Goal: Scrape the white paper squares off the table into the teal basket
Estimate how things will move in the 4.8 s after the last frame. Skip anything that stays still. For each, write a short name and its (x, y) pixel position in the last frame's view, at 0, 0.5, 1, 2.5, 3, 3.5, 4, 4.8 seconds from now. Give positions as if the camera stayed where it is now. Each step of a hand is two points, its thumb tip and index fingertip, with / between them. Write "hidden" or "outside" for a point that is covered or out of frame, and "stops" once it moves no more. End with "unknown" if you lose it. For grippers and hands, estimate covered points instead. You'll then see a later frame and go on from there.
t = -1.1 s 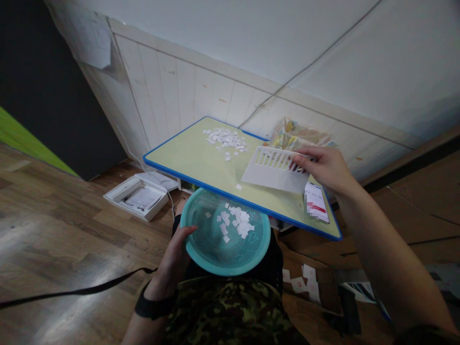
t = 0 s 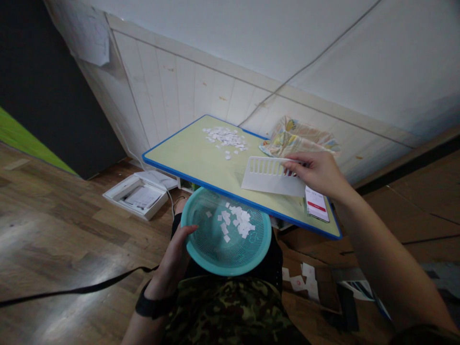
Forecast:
teal plastic basket: (226, 231) (226, 231) (227, 232) (229, 233) (230, 234) (230, 233) (225, 233) (212, 230)
white slotted plastic scraper: (275, 176) (266, 161) (275, 173) (280, 178) (279, 186) (274, 177) (263, 151) (240, 143)
left hand: (199, 223)/(200, 209) (200, 224)/(201, 212) (201, 224)/(202, 212) (201, 223)/(205, 211) (202, 223)/(206, 212) (203, 224)/(206, 214) (197, 224)/(199, 213) (182, 222)/(183, 218)
right hand: (284, 163)/(280, 163) (273, 146)/(270, 148) (283, 157)/(279, 161) (290, 163)/(285, 165) (291, 172)/(285, 172) (287, 166)/(283, 164) (273, 142)/(272, 142) (249, 134)/(246, 134)

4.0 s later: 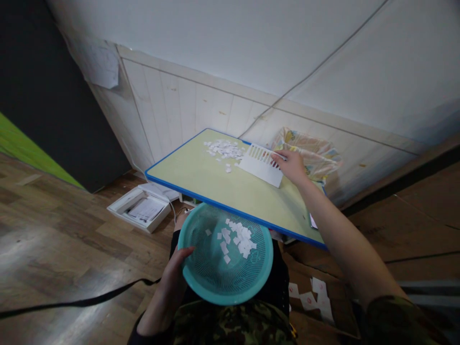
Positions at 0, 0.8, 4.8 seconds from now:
teal plastic basket: (226, 252) (212, 247) hidden
white slotted plastic scraper: (262, 164) (240, 157) (257, 132)
left hand: (197, 243)/(199, 230) (182, 241)/(184, 234) unknown
right hand: (272, 156)/(271, 155) (248, 148)/(246, 148) (266, 126)/(268, 126)

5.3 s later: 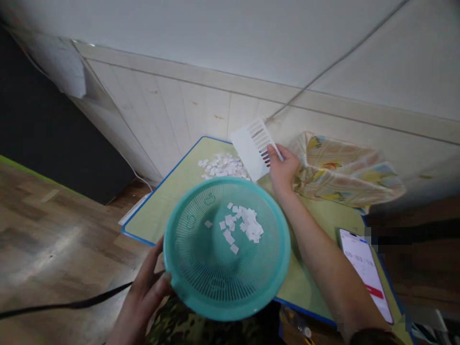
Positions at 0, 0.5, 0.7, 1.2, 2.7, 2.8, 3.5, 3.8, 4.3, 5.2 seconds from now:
teal plastic basket: hidden (215, 261) (206, 329) outside (196, 310) (196, 311) (199, 319) (199, 321) (200, 319) (201, 315)
white slotted plastic scraper: (256, 149) (253, 143) (262, 157) (273, 179) (269, 191) (266, 210) (263, 216) (260, 217) (260, 212) (256, 207)
right hand: (270, 145)/(266, 149) (272, 138)/(267, 142) (283, 150)/(281, 153) (290, 170)/(291, 168) (279, 163)/(277, 176) (260, 177)/(263, 181) (239, 194)/(237, 190) (239, 194)/(232, 187) (241, 187)/(239, 182) (233, 178)/(242, 181)

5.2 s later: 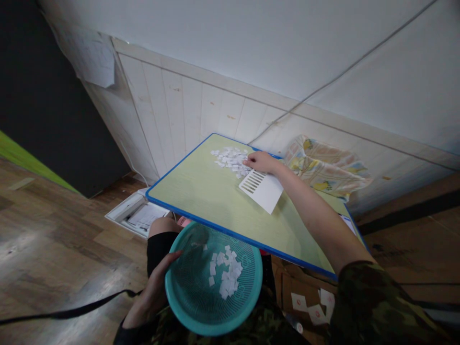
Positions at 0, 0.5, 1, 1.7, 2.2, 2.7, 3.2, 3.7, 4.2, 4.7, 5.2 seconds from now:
white slotted plastic scraper: (262, 190) (266, 191) (260, 185) (260, 160) (257, 159) (259, 160) (255, 160) (260, 159) (256, 160) stops
right hand: (244, 163)/(250, 168) (251, 168)/(247, 168) (247, 156)/(255, 164) (277, 127)/(276, 142) (273, 127)/(272, 137) (275, 128)/(274, 140) (271, 128)/(269, 141) (274, 128)/(274, 140) (271, 129)/(270, 139) stops

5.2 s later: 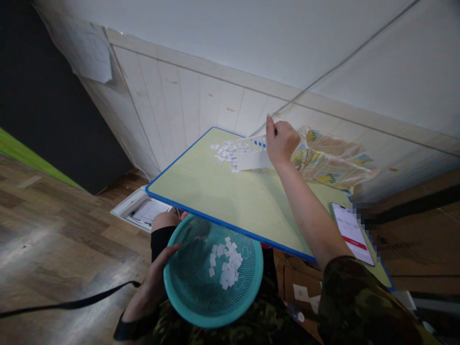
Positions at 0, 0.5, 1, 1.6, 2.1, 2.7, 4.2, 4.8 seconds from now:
white slotted plastic scraper: (255, 154) (248, 158) (250, 154) (251, 154) (239, 159) (241, 156) (229, 163) (244, 188)
small white paper square: (234, 171) (228, 176) (231, 176) (231, 176) (225, 181) (224, 178) stops
left hand: (184, 245)/(191, 238) (183, 244)/(188, 240) (184, 245)/(189, 242) (183, 244)/(189, 243) (185, 244)/(188, 245) (186, 243)/(189, 249) unknown
right hand: (270, 117)/(268, 132) (264, 118)/(261, 135) (266, 117)/(264, 132) (267, 116)/(265, 131) (255, 119)/(257, 138) (257, 121)/(258, 138) (242, 124)/(246, 143) (257, 179)/(263, 180)

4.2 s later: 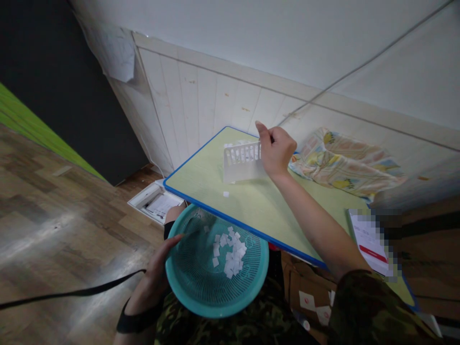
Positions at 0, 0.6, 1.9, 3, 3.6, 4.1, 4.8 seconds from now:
white slotted plastic scraper: (244, 162) (258, 188) (249, 202) (234, 180) (280, 164) (283, 166) (280, 172)
small white paper square: (226, 194) (226, 194) (218, 211) hidden hidden hidden hidden
right hand: (261, 124)/(263, 143) (273, 179)/(277, 181) (265, 196)/(275, 197) (245, 186)/(241, 188) (290, 164)/(294, 167) (289, 161)/(295, 164) (288, 164)/(290, 165)

